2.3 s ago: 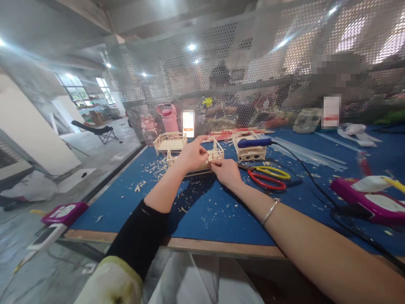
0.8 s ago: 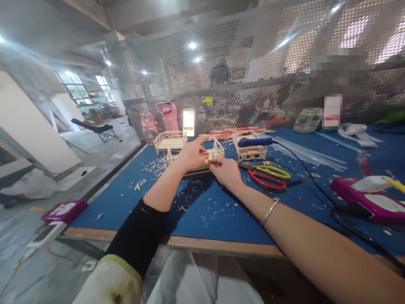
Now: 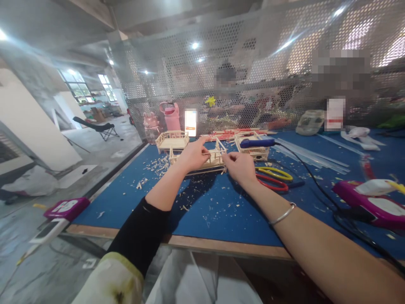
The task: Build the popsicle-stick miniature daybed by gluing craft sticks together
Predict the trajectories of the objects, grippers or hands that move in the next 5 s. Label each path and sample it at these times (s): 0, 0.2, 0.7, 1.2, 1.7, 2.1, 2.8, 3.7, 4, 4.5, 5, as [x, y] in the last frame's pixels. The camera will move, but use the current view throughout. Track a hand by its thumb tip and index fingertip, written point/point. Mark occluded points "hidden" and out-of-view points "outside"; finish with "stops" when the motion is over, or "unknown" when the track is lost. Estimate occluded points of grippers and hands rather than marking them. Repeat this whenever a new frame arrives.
scissors with red and yellow handles: [268, 177] [268, 177] [268, 177] [268, 177] [268, 177] [268, 177] [255, 173] [272, 217] [271, 215] [274, 216] [276, 216]
short wooden stick piece: [211, 157] [212, 158] [211, 158] [210, 159] [209, 158] [203, 148] [221, 177] [244, 174] [245, 176] [245, 181] [245, 189]
left hand: [208, 156]/[211, 140] [208, 156]/[212, 141] [207, 157]/[213, 142] [204, 157]/[211, 140] [202, 157]/[210, 139] [203, 153]/[207, 144] [221, 177]/[220, 180] [248, 175]/[236, 177] [252, 182]/[240, 181] [247, 187]/[251, 184] [244, 195]/[260, 194]
right hand: [225, 154]/[222, 163] [215, 161]/[212, 164] [213, 161]/[209, 163] [213, 162]/[210, 164] [213, 162]/[210, 164] [211, 160]/[208, 164] [262, 179]/[256, 168] [265, 228]/[245, 200] [252, 217]/[253, 200] [263, 216]/[260, 216] [272, 219]/[266, 216]

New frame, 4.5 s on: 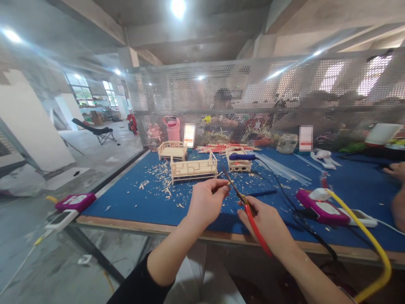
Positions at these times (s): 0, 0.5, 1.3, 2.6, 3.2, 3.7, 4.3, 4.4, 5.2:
scissors with red and yellow handles: [247, 209] [249, 210] [251, 184] stops
short wooden stick piece: [228, 183] [228, 188] [210, 199] [204, 167] [205, 167] hidden hidden hidden hidden
left hand: [229, 187]/[232, 185] [227, 193]/[238, 192] [206, 199]/[211, 195] [198, 167]/[207, 159] [203, 167]/[208, 154] stops
right hand: [240, 210]/[239, 211] [247, 213]/[243, 211] [256, 187]/[257, 185] [206, 170]/[204, 172] [206, 170]/[203, 172] [216, 174]/[210, 173] [227, 166]/[225, 165] [225, 167]/[223, 167] [207, 170]/[205, 170]

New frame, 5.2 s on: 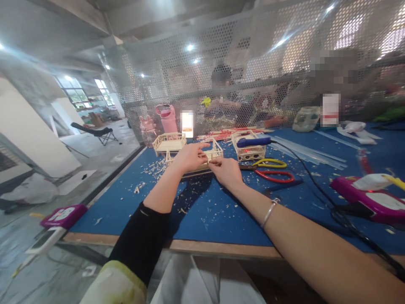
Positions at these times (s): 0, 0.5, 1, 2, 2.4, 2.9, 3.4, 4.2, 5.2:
left hand: [205, 160]/[210, 146] [178, 140]/[180, 129] [180, 154]/[179, 148] [180, 155]/[183, 152] [180, 155]/[183, 152] [159, 152]/[161, 147] [158, 151]/[158, 148] [205, 170]/[206, 159] [203, 169]/[205, 159]
right hand: [211, 164]/[207, 164] [209, 164]/[206, 165] [209, 166]/[208, 167] [209, 165]/[207, 168] [209, 166]/[207, 168] [209, 166]/[208, 168] [209, 166]/[208, 168] [210, 166]/[206, 168] [231, 156]/[226, 157]

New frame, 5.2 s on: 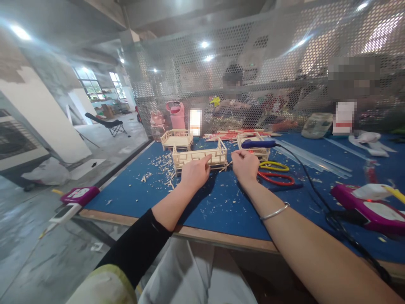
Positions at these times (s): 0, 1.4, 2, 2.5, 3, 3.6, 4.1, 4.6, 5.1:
left hand: [206, 165]/[209, 156] [208, 166]/[210, 157] [182, 178]/[185, 173] [193, 190]/[197, 187] stops
right hand: [235, 155]/[230, 156] [214, 162]/[211, 162] stops

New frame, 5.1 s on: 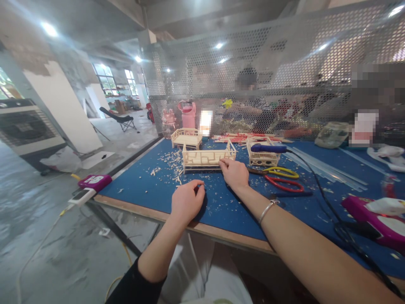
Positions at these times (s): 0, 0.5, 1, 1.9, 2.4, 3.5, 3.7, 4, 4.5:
blue hot glue gun: [268, 149] [268, 149] [268, 149] [265, 148] [257, 147] [239, 155] [239, 155] [239, 155] [275, 128]
left hand: [202, 186]/[204, 183] [219, 175]/[220, 161] [217, 169]/[217, 159] [214, 174]/[213, 179] [209, 174]/[207, 170] [209, 175]/[208, 171] [210, 176]/[207, 171] [209, 176]/[207, 171] [210, 175]/[212, 176]
right hand: [220, 162]/[218, 163] [223, 162]/[218, 164] [221, 162]/[218, 163] [263, 156]/[264, 152] [259, 155]/[262, 159] [241, 161]/[241, 162] [241, 161]/[241, 160] [241, 160]/[241, 162] [272, 136]/[271, 137]

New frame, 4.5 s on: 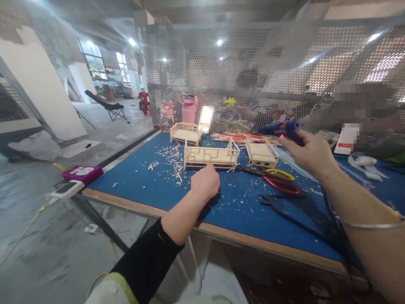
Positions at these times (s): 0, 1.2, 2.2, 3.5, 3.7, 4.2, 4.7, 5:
blue hot glue gun: [283, 130] [266, 146] stops
short wooden stick piece: hidden [223, 163] [203, 133] [224, 153] [224, 154] hidden hidden hidden
left hand: [212, 173]/[213, 174] [221, 166]/[220, 159] [202, 138]/[204, 132] [224, 154]/[232, 139] [222, 153]/[231, 139] [221, 153]/[230, 139] [221, 152]/[231, 136] [218, 150]/[227, 132]
right hand: [280, 137]/[276, 138] [228, 159]/[226, 163] [226, 157]/[224, 158] [225, 159]/[221, 159] [224, 158]/[220, 159] [245, 155]/[243, 161] [237, 158]/[232, 162] [237, 159]/[233, 164]

